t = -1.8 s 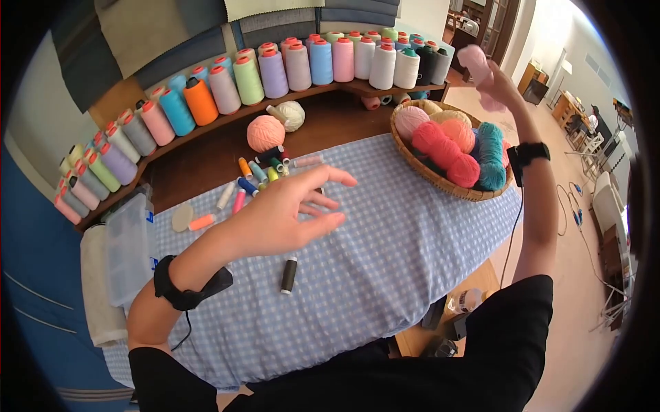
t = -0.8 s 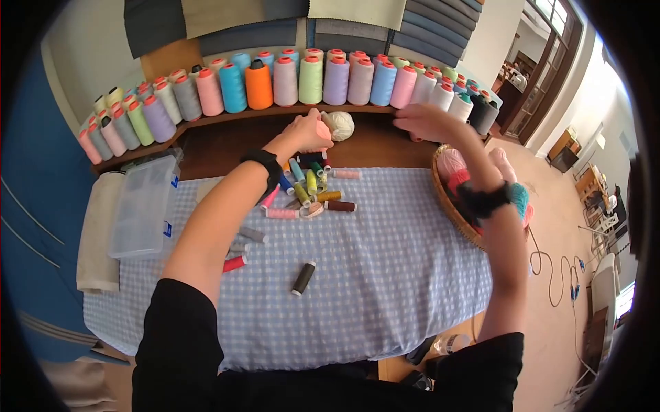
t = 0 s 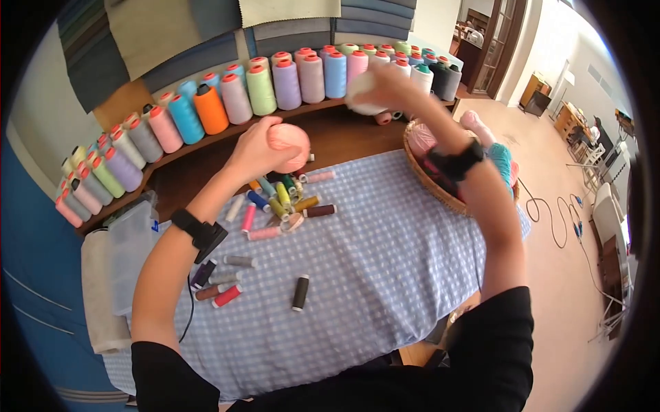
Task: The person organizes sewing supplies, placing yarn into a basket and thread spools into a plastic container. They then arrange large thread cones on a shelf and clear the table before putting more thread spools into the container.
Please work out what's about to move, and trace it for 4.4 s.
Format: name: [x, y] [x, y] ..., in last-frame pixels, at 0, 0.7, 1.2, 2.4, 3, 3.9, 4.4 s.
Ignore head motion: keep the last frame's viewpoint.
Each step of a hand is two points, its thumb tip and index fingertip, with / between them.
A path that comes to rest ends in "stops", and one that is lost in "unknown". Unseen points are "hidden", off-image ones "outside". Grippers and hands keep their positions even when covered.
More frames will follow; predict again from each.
peach yarn ball: [288, 147] [473, 88] [475, 126] [455, 132] stops
cream yarn ball: [365, 94] [441, 125] stops
left hand: [294, 151]/[278, 120] [484, 106]/[460, 60] [427, 143]/[420, 125] [153, 264]/[138, 247] [143, 352]/[132, 343] [150, 357]/[131, 349] [150, 356]/[131, 348]
right hand: [355, 99]/[371, 75] [491, 82]/[482, 73] [473, 110]/[472, 108] [306, 194]/[292, 166] [339, 193]/[329, 167] [506, 221]/[511, 210] [531, 222]/[534, 218]

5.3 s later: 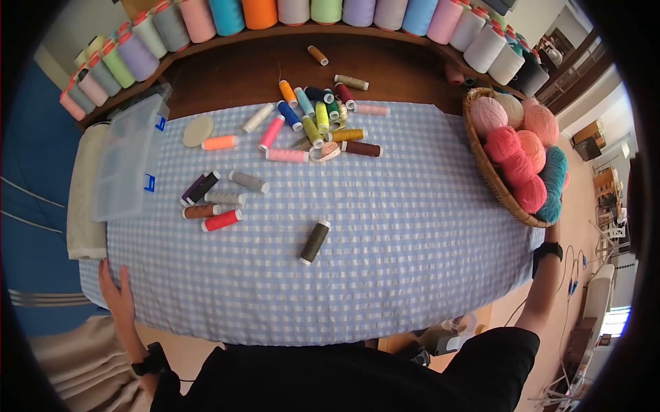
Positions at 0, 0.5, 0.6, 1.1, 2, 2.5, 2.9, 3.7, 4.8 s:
clear plastic box with blue latches: [129, 160] [129, 160] [129, 160] [125, 162] [120, 165] [117, 166] [122, 177] [130, 197] [130, 197]
peach thread spool: [220, 142] [220, 142] [220, 142] [220, 142] [220, 142] [220, 142] [220, 142] [209, 135] [131, 129]
right hand: [572, 278]/[576, 271] [593, 280]/[599, 271] [604, 266]/[610, 255] [592, 159]/[597, 136] [176, 198]/[187, 182] [151, 203]/[159, 178] [159, 207]/[165, 187] [196, 146]/[211, 135] [232, 222]/[228, 176]

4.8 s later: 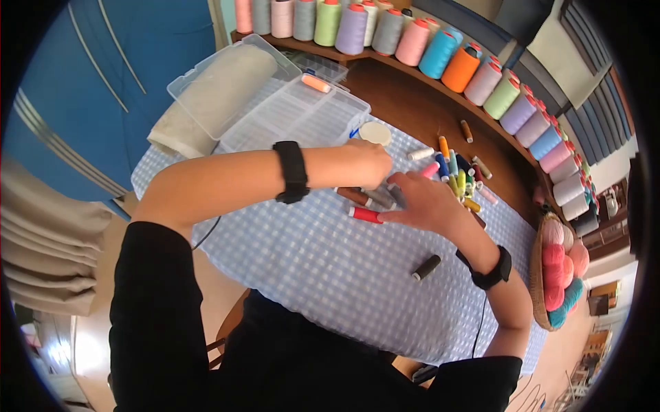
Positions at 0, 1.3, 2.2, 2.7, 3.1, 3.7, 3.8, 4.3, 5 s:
brown thread spool: [353, 195] [368, 159] hidden hidden [302, 97] stops
gray thread spool: [378, 197] hidden hidden [326, 119] [285, 103] [298, 94] [313, 88] [287, 91] [295, 105]
gray thread spool: [398, 196] hidden hidden [324, 127] [307, 120] [286, 111] [286, 111] [286, 111] [296, 89]
red thread spool: [366, 215] [374, 184] [387, 177] [310, 129] [283, 113] [279, 122] stops
left hand: [368, 184]/[360, 175] [363, 169]/[382, 154] [339, 137]/[353, 107] [304, 148]/[333, 121] [275, 120]/[290, 100] [291, 105]/[301, 93] [309, 98]/[316, 84] [284, 95]/[289, 83] [281, 99]/[285, 93]
right hand: [385, 220]/[395, 184] [383, 193]/[384, 172] [399, 185]/[392, 162] [398, 165]/[410, 139] [430, 161]/[452, 148] [436, 146]/[444, 129] [411, 137]/[413, 119] [327, 146]/[335, 137] [376, 130]/[380, 130]

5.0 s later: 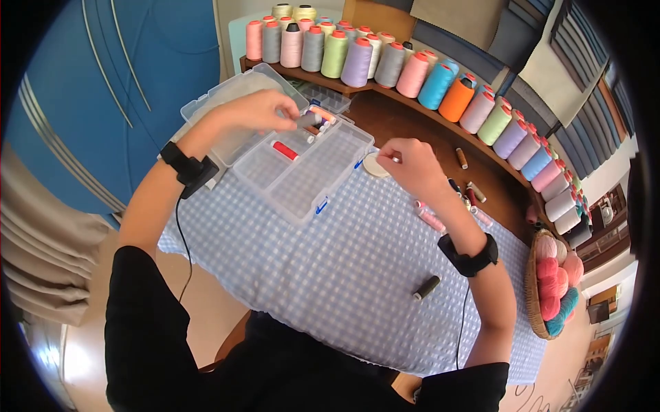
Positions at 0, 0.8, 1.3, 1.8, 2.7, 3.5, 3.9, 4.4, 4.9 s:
gray thread spool: [307, 121] [385, 152] [389, 157] [366, 157] [294, 140] hidden hidden [297, 138] [297, 138]
white thread spool: [420, 183] [420, 183] [420, 183] [420, 183] [420, 183] [417, 184] [368, 167] [292, 144] [292, 144]
hot pink thread spool: [430, 198] [430, 198] [430, 198] [430, 198] [430, 198] hidden hidden [419, 202] [394, 167]
light pink thread spool: [431, 220] [431, 220] [431, 220] [431, 220] [431, 220] [431, 220] [428, 217] [425, 213] [392, 176]
left hand: [293, 129]/[296, 123] [365, 142]/[369, 142] [368, 155]/[376, 157] [347, 153]/[354, 149] [280, 143]/[291, 129] [328, 145]/[326, 141] [394, 161]/[391, 154] [299, 131]/[291, 128] [383, 176]/[379, 151]
right hand: [380, 161]/[383, 160] [385, 146]/[376, 156] [376, 171]/[372, 178] [359, 193]/[356, 201] [431, 224]/[427, 183] [416, 199]/[414, 184] [368, 173]/[382, 108] [423, 219]/[413, 192] [389, 187]/[393, 151]

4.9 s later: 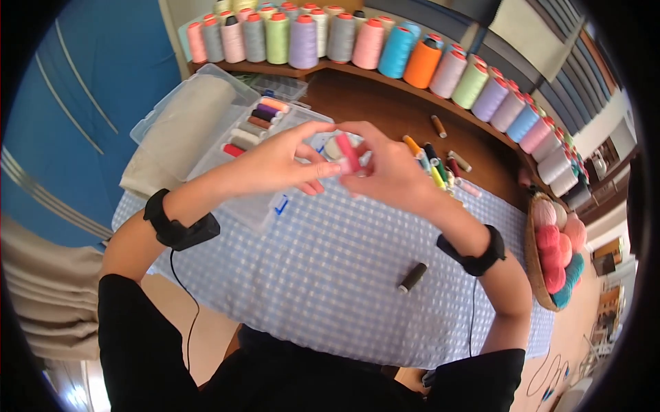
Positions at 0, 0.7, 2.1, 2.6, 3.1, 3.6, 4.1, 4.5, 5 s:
hot pink thread spool: [348, 152] [217, 161] [231, 162] stops
light pink thread spool: [345, 165] [208, 170] [224, 171] stops
dark blue thread spool: hidden hidden [298, 172] [196, 176] [217, 182] stops
light blue thread spool: hidden hidden hidden [195, 187] [210, 191] stops
orange thread spool: [411, 145] [409, 142] [311, 148] [354, 165] [334, 125] [299, 127] [306, 127] stops
dark navy thread spool: hidden hidden hidden [358, 179] [336, 147] [316, 119] stops
tan thread spool: [460, 161] [460, 161] [460, 161] [460, 161] [460, 161] [456, 158] [452, 156] [417, 147] [330, 133]
maroon thread spool: [454, 168] [454, 168] [454, 168] [454, 168] [454, 168] [453, 165] [453, 162] [448, 144] [344, 149]
left hand: [335, 166]/[332, 136] [212, 152]/[215, 161] [310, 187]/[307, 165] [196, 183]/[198, 183] [214, 171]/[207, 160] [274, 140]/[291, 119] [298, 133]/[312, 113] [302, 131]/[307, 114] [333, 154]/[339, 144]
right hand: [346, 177]/[346, 133] [409, 166]/[408, 140] [303, 155]/[303, 145] [362, 173]/[347, 162] [342, 132]/[329, 120] [394, 140]/[387, 126] [452, 168]/[452, 150] [449, 152]/[444, 139] [336, 157]/[333, 122]

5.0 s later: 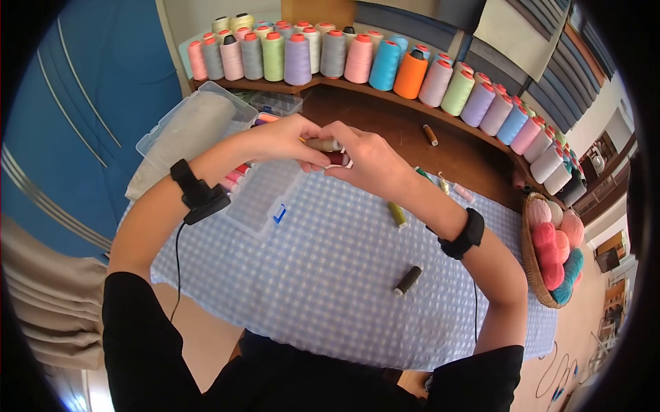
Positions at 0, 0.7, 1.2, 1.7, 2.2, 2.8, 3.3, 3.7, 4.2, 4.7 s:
tan thread spool: [322, 144] [296, 143] [295, 143] [294, 144] [294, 144] [294, 144] hidden hidden hidden hidden
maroon thread spool: [335, 159] [292, 151] [292, 151] [292, 151] [291, 151] [291, 151] [291, 151] hidden hidden hidden
dark green thread spool: [422, 173] [414, 169] [362, 160] [287, 142] [278, 164] [288, 157] stops
yellow-green thread spool: [417, 183] [413, 176] [359, 169] [285, 157] [268, 172] [282, 168] [282, 164] [289, 165] [283, 164] [276, 163]
pale pink thread spool: [463, 193] [463, 193] [463, 193] [462, 190] [462, 187] [445, 203] [443, 203] [403, 194] [336, 181] [261, 169]
mustard thread spool: [446, 207] [446, 207] [446, 207] [446, 207] [446, 207] hidden hidden hidden hidden [283, 170]
dark brown thread spool: [452, 222] [452, 222] [452, 222] [452, 222] [452, 222] [452, 222] [452, 222] [451, 223] [433, 205] [269, 182]
left hand: [325, 164]/[332, 155] [283, 155]/[290, 139] [339, 171]/[342, 152] [293, 145]/[295, 147] [271, 173]/[277, 156] [278, 177]/[276, 162] [281, 170]/[280, 154] [298, 174]/[297, 156] [314, 182]/[316, 166] [242, 174]/[254, 156]
right hand: [328, 167]/[324, 134] [414, 185]/[410, 163] [351, 182]/[359, 152] [436, 195]/[439, 172] [459, 184]/[462, 178] [437, 210]/[440, 204] [444, 206]/[445, 206] [452, 230]/[447, 206] [436, 211]/[424, 181] [280, 180]/[270, 146]

